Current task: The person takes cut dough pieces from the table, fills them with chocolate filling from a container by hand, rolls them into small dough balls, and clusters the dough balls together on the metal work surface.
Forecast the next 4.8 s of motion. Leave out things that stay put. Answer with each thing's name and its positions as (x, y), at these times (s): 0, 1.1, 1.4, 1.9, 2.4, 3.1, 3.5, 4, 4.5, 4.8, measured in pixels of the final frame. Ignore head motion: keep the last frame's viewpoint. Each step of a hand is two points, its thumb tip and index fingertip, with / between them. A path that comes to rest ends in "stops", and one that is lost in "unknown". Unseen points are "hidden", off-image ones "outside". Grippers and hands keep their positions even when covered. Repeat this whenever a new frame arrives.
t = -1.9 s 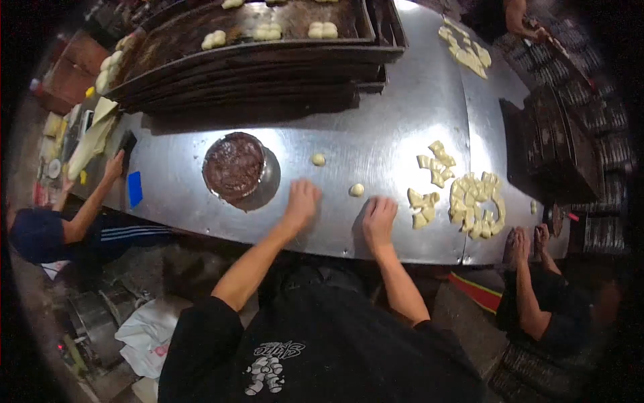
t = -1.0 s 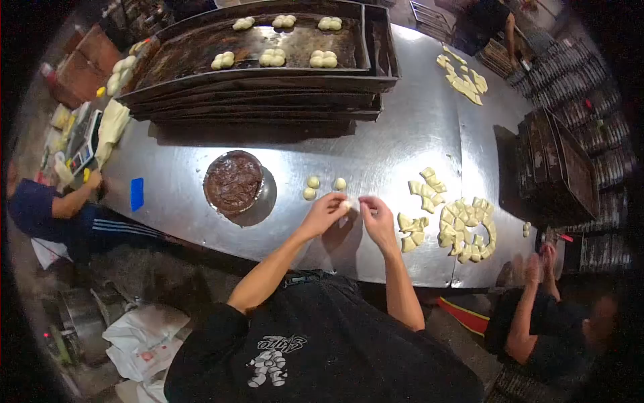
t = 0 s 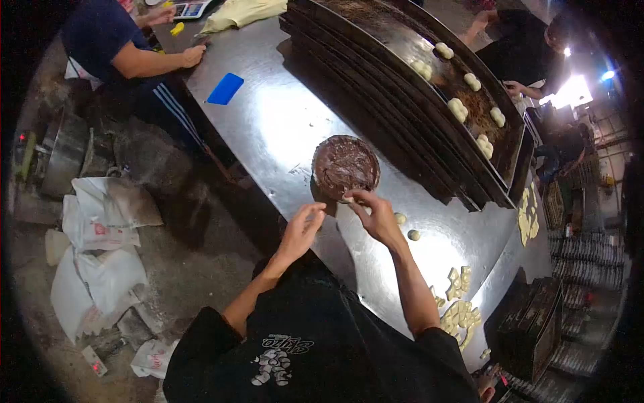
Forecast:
small dough ball: (348, 198) (384, 227) (400, 244) (405, 243) (394, 260) hidden hidden hidden (412, 253) (412, 253)
small dough ball: (414, 235) (414, 235) (414, 235) (414, 235) (414, 235) (414, 235) (412, 233) (409, 230) (356, 228) (341, 197)
left hand: (321, 213)/(325, 207) (371, 213)/(380, 199) (387, 252)/(401, 233) (396, 246)/(403, 236) (384, 248)/(391, 238) (403, 241)/(410, 233) (415, 243)/(424, 241) (412, 229)/(412, 228) (352, 230)/(349, 225) (325, 213)/(324, 200)
right hand: (351, 205)/(348, 194) (386, 244)/(400, 225) (394, 245)/(401, 238) (409, 249)/(415, 242) (402, 264)/(405, 262) (395, 260)/(400, 254) (408, 255)/(415, 253) (419, 248)/(426, 241) (367, 230)/(358, 220) (344, 202)/(343, 192)

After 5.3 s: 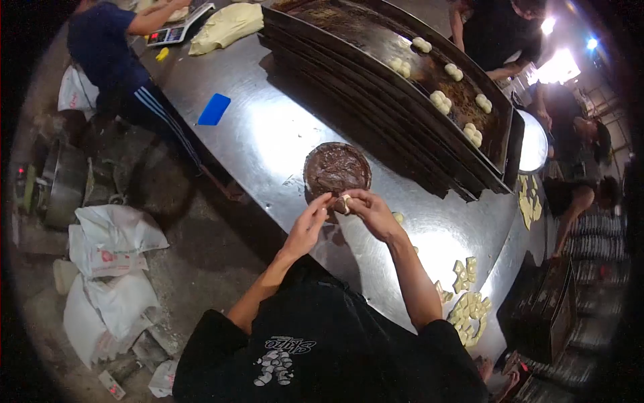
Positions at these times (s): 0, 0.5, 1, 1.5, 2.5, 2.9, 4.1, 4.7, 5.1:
small dough ball: (388, 224) (388, 224) (388, 224) (388, 224) (388, 224) (388, 224) (371, 231) (359, 221) (349, 213)
small dough ball: (344, 204) (377, 212) (378, 229) (383, 240) hidden hidden (414, 260) stops
left hand: (326, 208)/(330, 198) (349, 196)/(363, 184) (369, 227)/(376, 209) (380, 254)/(387, 233) (351, 239)/(354, 228) (377, 242)/(381, 232) (365, 227)/(365, 224) (310, 218)/(315, 213) (333, 211)/(339, 200)
right hand: (346, 203)/(341, 200) (376, 229)/(394, 206) (388, 235)/(391, 229) (392, 249)/(396, 242) (363, 259)/(365, 252) (382, 254)/(386, 246) (382, 233)/(375, 222) (342, 201)/(335, 195) (358, 208)/(350, 204)

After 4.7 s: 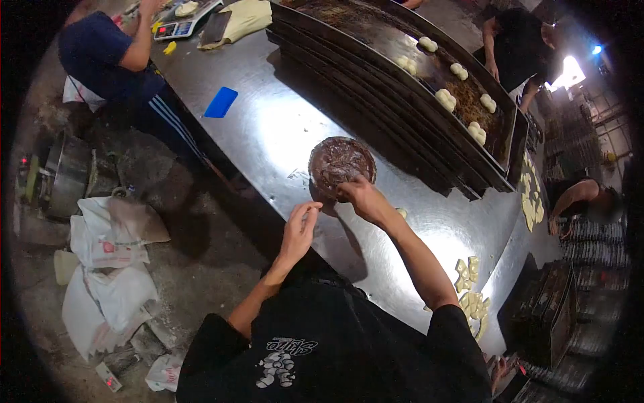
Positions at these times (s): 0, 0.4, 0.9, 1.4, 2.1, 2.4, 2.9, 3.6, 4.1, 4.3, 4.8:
small dough ball: (401, 213) (401, 213) (401, 213) (401, 213) (401, 213) (401, 213) (401, 213) (402, 214) (385, 222) (358, 220) (357, 219)
small dough ball: (363, 215) (354, 207) (374, 211) (366, 218) (375, 244) (383, 249) (394, 256) (408, 265) stops
left hand: (315, 210)/(319, 206) (338, 203)/(343, 193) (363, 206)/(373, 192) (363, 219)/(369, 213) (364, 235)/(370, 223) (346, 234)/(350, 225) (383, 225)/(388, 217) (400, 220)/(405, 205) (380, 224)/(381, 218) (349, 219)/(348, 217) (314, 207)/(319, 202)
right hand: (347, 194)/(340, 188) (363, 201)/(355, 198) (373, 230)/(374, 212) (377, 224)/(380, 217) (380, 244)/(385, 236) (378, 243)/(381, 236) (370, 246)/(375, 236) (407, 266)/(419, 264) (388, 226)/(387, 215) (367, 220)/(359, 211) (354, 196)/(343, 189)

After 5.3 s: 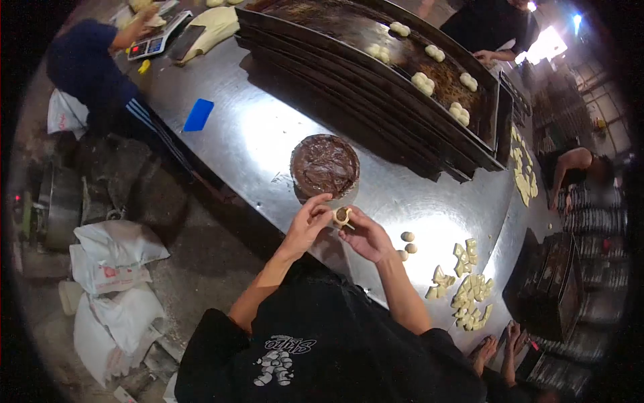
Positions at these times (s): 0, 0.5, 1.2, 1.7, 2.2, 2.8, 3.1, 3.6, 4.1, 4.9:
small dough ball: (408, 237) (408, 237) (408, 237) (408, 237) (408, 237) (408, 237) (408, 237) (411, 237) (419, 235) (396, 218)
small dough ball: (342, 216) (358, 210) (357, 219) (361, 233) (371, 236) (382, 238) (388, 240) (404, 240) (411, 241) (388, 224)
small dough ball: (401, 255) (401, 255) (401, 255) (401, 255) (401, 255) (401, 255) (401, 255) (408, 253) (419, 247) (397, 229)
small dough ball: (411, 248) (411, 248) (411, 248) (411, 248) (411, 248) (411, 248) (413, 248) (419, 248) (425, 242) (403, 223)
left hand: (327, 212)/(331, 198) (349, 218)/(356, 197) (355, 223)/(358, 210) (345, 225)/(345, 206) (336, 231)/(337, 216) (371, 236)/(375, 224) (387, 243)/(389, 221) (402, 245)/(410, 231) (407, 244)/(423, 231) (380, 232)/(393, 209)
right hand: (354, 214)/(345, 207) (365, 223)/(361, 210) (362, 227)/(367, 220) (370, 234)/(371, 230) (348, 233)/(352, 226) (383, 227)/(389, 220) (431, 239)/(434, 237) (404, 254)/(417, 255) (414, 253)/(424, 238) (393, 238)/(410, 218)

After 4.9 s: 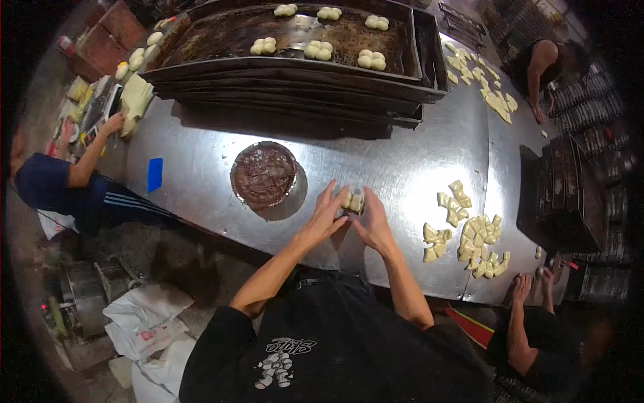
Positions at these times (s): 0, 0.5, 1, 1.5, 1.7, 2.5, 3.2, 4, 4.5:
small dough ball: (349, 194) hidden hidden hidden (214, 46) stops
small dough ball: (346, 203) (284, 117) (225, 42) (214, 50) stops
small dough ball: (355, 206) hidden hidden hidden (219, 52) stops
small dough ball: (358, 196) hidden hidden hidden (222, 46) stops
cut dough piece: hidden hidden hidden hidden hidden (438, 236) (430, 222) hidden hidden
left hand: (343, 214)/(345, 186) (371, 211)/(369, 191) (229, 45)/(230, 39) (259, 30)/(246, 12) (354, 69)/(363, 56) (380, 220)/(374, 217) (349, 238)/(352, 236) (321, 237)/(319, 228) (339, 227)/(337, 222)
right hand: (357, 215)/(365, 189) (381, 225)/(390, 208) (373, 227)/(378, 212) (371, 226)/(380, 209) (371, 226)/(384, 209) (445, 233)/(448, 233) (435, 220)/(433, 214) (382, 240)/(386, 237) (381, 226)/(384, 221)

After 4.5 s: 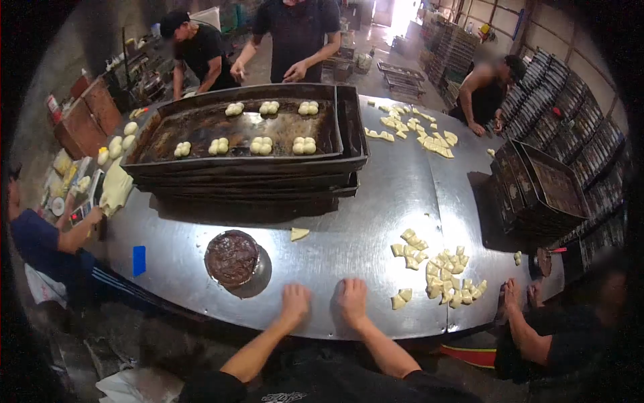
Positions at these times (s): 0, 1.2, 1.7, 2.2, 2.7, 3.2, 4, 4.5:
cut dough piece: hidden (335, 248) (335, 248) (335, 248) (335, 248) (335, 248) (337, 250) (318, 272)
triangular dough piece: (299, 234) (302, 234) (285, 304) hidden hidden hidden (298, 255) (298, 255)
cut dough piece: (397, 302) (399, 299) (365, 307) hidden hidden hidden hidden hidden
left hand: (307, 296)/(305, 292) (303, 234)/(300, 227) (288, 304)/(281, 298) (290, 309)/(283, 304) (299, 290)/(296, 287) (303, 298)/(303, 292) (336, 251)/(343, 245) (314, 276)/(311, 268)
right hand: (343, 287)/(345, 282) (407, 299)/(405, 288) (366, 309)/(373, 305) (348, 304)/(351, 300) (352, 286)/(356, 284) (350, 291)/(354, 284) (342, 279)/(343, 272) (317, 274)/(313, 264)

